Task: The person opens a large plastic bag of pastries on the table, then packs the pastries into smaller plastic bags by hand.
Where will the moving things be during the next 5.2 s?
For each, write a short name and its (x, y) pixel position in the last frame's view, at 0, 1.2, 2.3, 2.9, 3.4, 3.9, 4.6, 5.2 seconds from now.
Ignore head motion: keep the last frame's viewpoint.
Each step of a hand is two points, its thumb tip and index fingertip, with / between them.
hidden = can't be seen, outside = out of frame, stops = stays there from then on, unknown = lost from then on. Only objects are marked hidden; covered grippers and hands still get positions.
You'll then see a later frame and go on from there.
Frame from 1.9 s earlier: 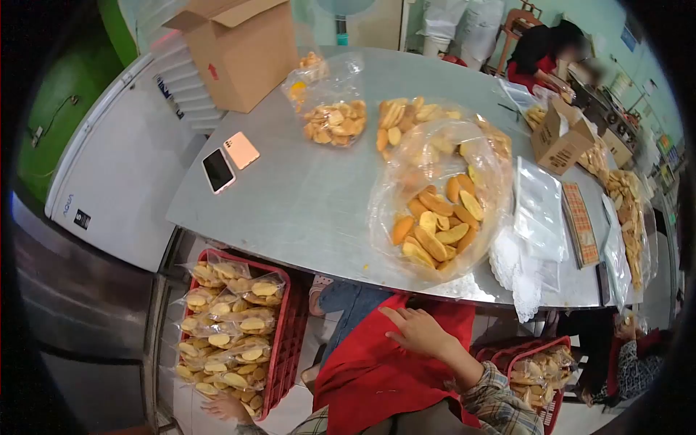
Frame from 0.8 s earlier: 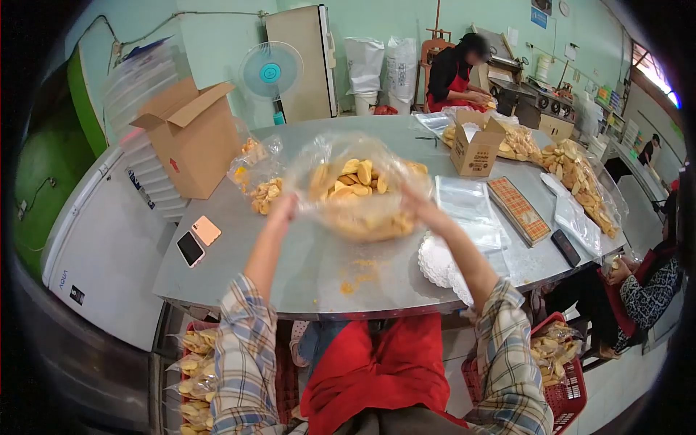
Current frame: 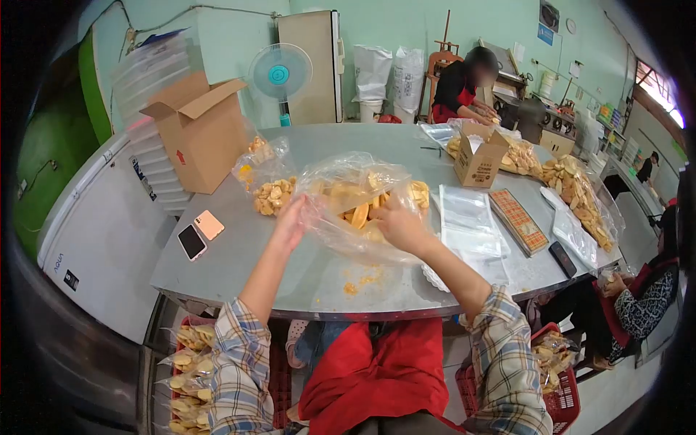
large clear plastic bag of pastries: (357, 209) (359, 214) (350, 211) (356, 223) (360, 223) (361, 206) (376, 216) (376, 216)
left hand: (302, 196)/(310, 194) (295, 208)/(297, 210) (310, 213)/(313, 213) (309, 209)/(312, 210) (320, 201)/(321, 201) (326, 220)/(329, 221) (321, 367)/(316, 347) (300, 357)/(294, 350)
right hand: (378, 223)/(377, 210) (424, 194)/(411, 186) (382, 177)/(370, 174) (377, 202)/(371, 195) (388, 184)/(375, 178) (373, 178)/(358, 169) (394, 293)/(402, 276) (354, 282)/(360, 271)

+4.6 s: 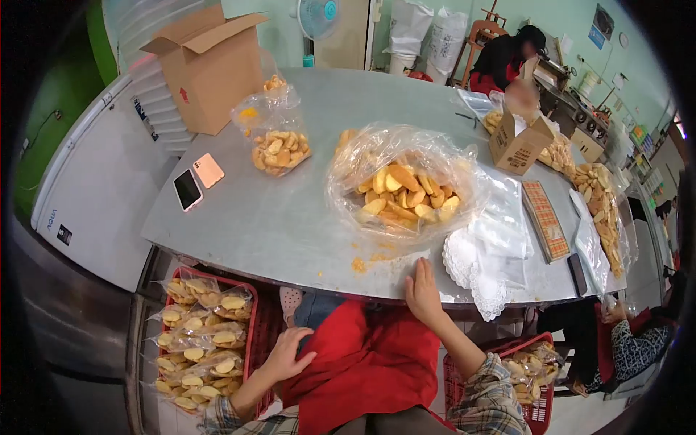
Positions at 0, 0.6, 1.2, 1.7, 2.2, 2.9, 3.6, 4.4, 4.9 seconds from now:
left hand: (315, 355)/(312, 333) (293, 338)/(287, 329) (264, 369)/(261, 365) (279, 387)/(281, 383) (270, 333)/(265, 319) (249, 281)/(252, 278) (259, 277)/(262, 276) stops
right hand: (408, 279)/(420, 261) (365, 259)/(373, 245) (353, 265)/(348, 255) (410, 263)/(410, 260) (337, 267)/(335, 259) (415, 280)/(414, 269) (419, 263)/(417, 257) (439, 290)/(438, 281) (442, 303)/(440, 288)

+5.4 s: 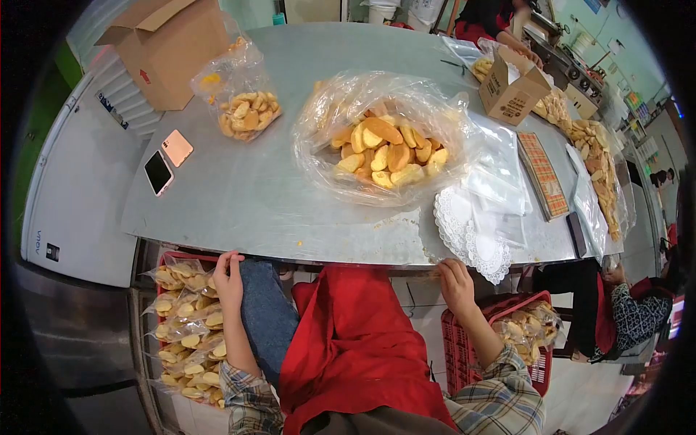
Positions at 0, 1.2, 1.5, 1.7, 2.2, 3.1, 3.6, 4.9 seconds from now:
left hand: (233, 256)/(237, 254) (235, 262)/(235, 259) (235, 262)/(235, 260) (252, 268)/(247, 272) (299, 321)/(288, 309) (224, 287)/(208, 275) (266, 374)/(260, 353) (236, 339)/(211, 324)
right hand: (443, 275)/(442, 266) (372, 240)/(364, 228) (424, 265)/(421, 254) (438, 312)/(437, 306) (392, 327)/(388, 305) (409, 341)/(403, 322) (490, 200)/(487, 186) (474, 185)/(475, 178)

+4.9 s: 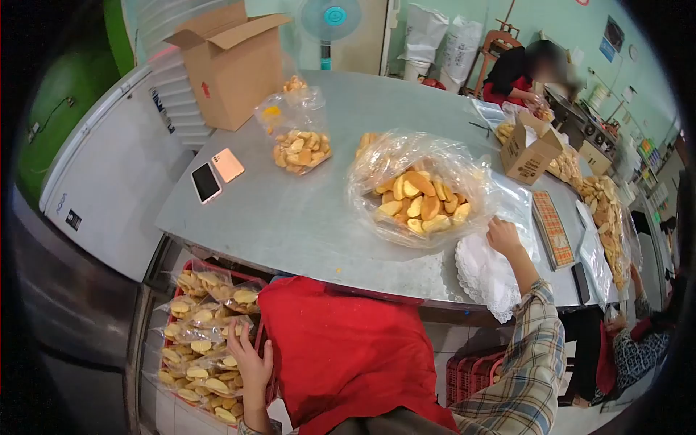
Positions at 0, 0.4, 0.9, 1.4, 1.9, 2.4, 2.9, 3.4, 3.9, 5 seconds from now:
small clear plastic bag: (509, 212) (512, 211) (511, 212) (370, 262) (290, 311) (300, 318) (290, 339) (296, 315) (347, 279) (385, 367)
left hand: (266, 343)/(246, 325) (260, 349)/(240, 332) (250, 354)/(230, 337) (316, 356)/(301, 349) (308, 342)/(299, 327) (315, 347)/(312, 335) (304, 339)/(290, 326) (284, 346)/(278, 321) (344, 354)/(345, 345) (338, 362)/(337, 348)
right hand: (490, 235)/(491, 229) (494, 230)/(494, 225) (531, 189)/(531, 190) (397, 277)/(375, 273) (326, 349)/(317, 341) (328, 356)/(316, 331) (317, 338)/(311, 324) (333, 298)/(350, 312) (386, 268)/(346, 219) (358, 359)/(360, 350)

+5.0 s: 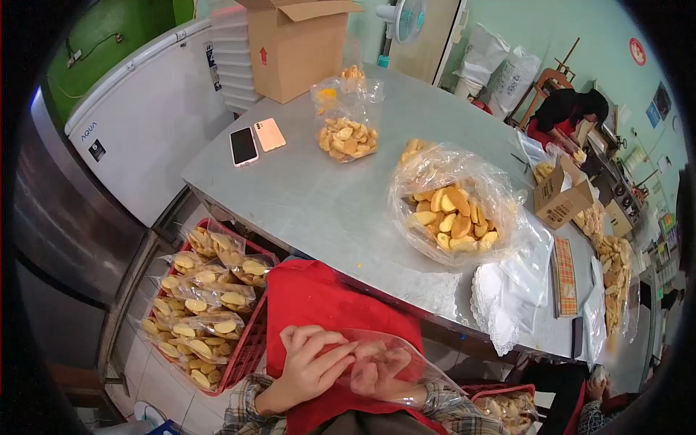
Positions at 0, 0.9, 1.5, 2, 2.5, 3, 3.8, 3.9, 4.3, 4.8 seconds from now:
small clear plastic bag: (397, 372) (362, 311) (370, 328) (353, 328) (260, 304) (264, 310) (261, 311) (268, 304) (307, 319) (320, 322)
white paper doily: hidden hidden hidden (515, 325) (509, 322) (513, 318) (494, 293) (480, 283) (258, 270) (258, 282)
left hand: (346, 357)/(350, 343) (362, 324)/(320, 290) (332, 304)/(308, 285) (287, 303)/(282, 284) (209, 295)/(199, 284) (214, 294)/(215, 282) (210, 300)/(215, 282) (213, 287)/(221, 272) (245, 296)/(240, 274) (261, 303)/(263, 272)
right hand: (368, 358)/(372, 350) (310, 279)/(335, 250) (326, 301)/(348, 275) (344, 327)/(337, 309) (496, 350)/(510, 338) (501, 346)/(503, 350) (501, 294)/(496, 296) (446, 309)/(451, 310) (263, 277)/(265, 272) (260, 300)/(261, 275)

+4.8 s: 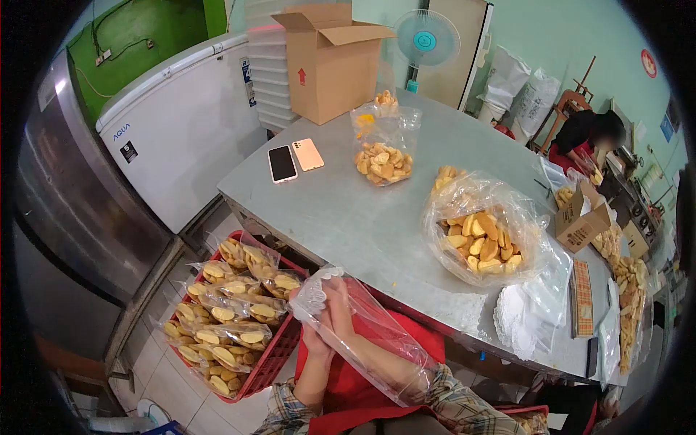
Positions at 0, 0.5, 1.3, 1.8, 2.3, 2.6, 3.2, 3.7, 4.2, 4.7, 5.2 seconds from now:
small clear plastic bag: (361, 334) (365, 335) (302, 328) (297, 334) (293, 326) (320, 345) (287, 329) (291, 331) (294, 337) (300, 349) (289, 332)
white paper doily: (312, 294) (324, 292) (251, 296) (248, 302) (245, 306) (266, 302) (242, 308) (245, 307) (242, 301) (251, 304) (244, 304)
oval golden pastry: hidden hidden hidden (493, 243) (384, 330) (299, 329) (255, 327) (255, 328) (257, 322) (259, 316) (259, 322)
oval golden pastry: hidden hidden hidden hidden hidden hidden hidden (477, 240) (319, 337) (253, 328) (251, 332)
left hand: (307, 314)/(307, 286) (310, 319)/(313, 290) (240, 320)/(243, 303) (234, 322)/(238, 301) (235, 326)/(245, 310) (257, 329)/(266, 303) (233, 325)/(240, 310) (231, 325)/(238, 313) (234, 325)/(239, 309) (240, 329)/(253, 308) (234, 323)/(240, 311)
right hand: (304, 311)/(308, 288) (313, 304)/(327, 278) (481, 242)/(473, 225) (484, 248)/(483, 231) (404, 330)/(390, 327) (313, 343)/(302, 321) (370, 349)/(358, 338) (480, 252)/(479, 238) (330, 339)/(320, 327) (263, 338)/(249, 320) (457, 236)/(461, 230)

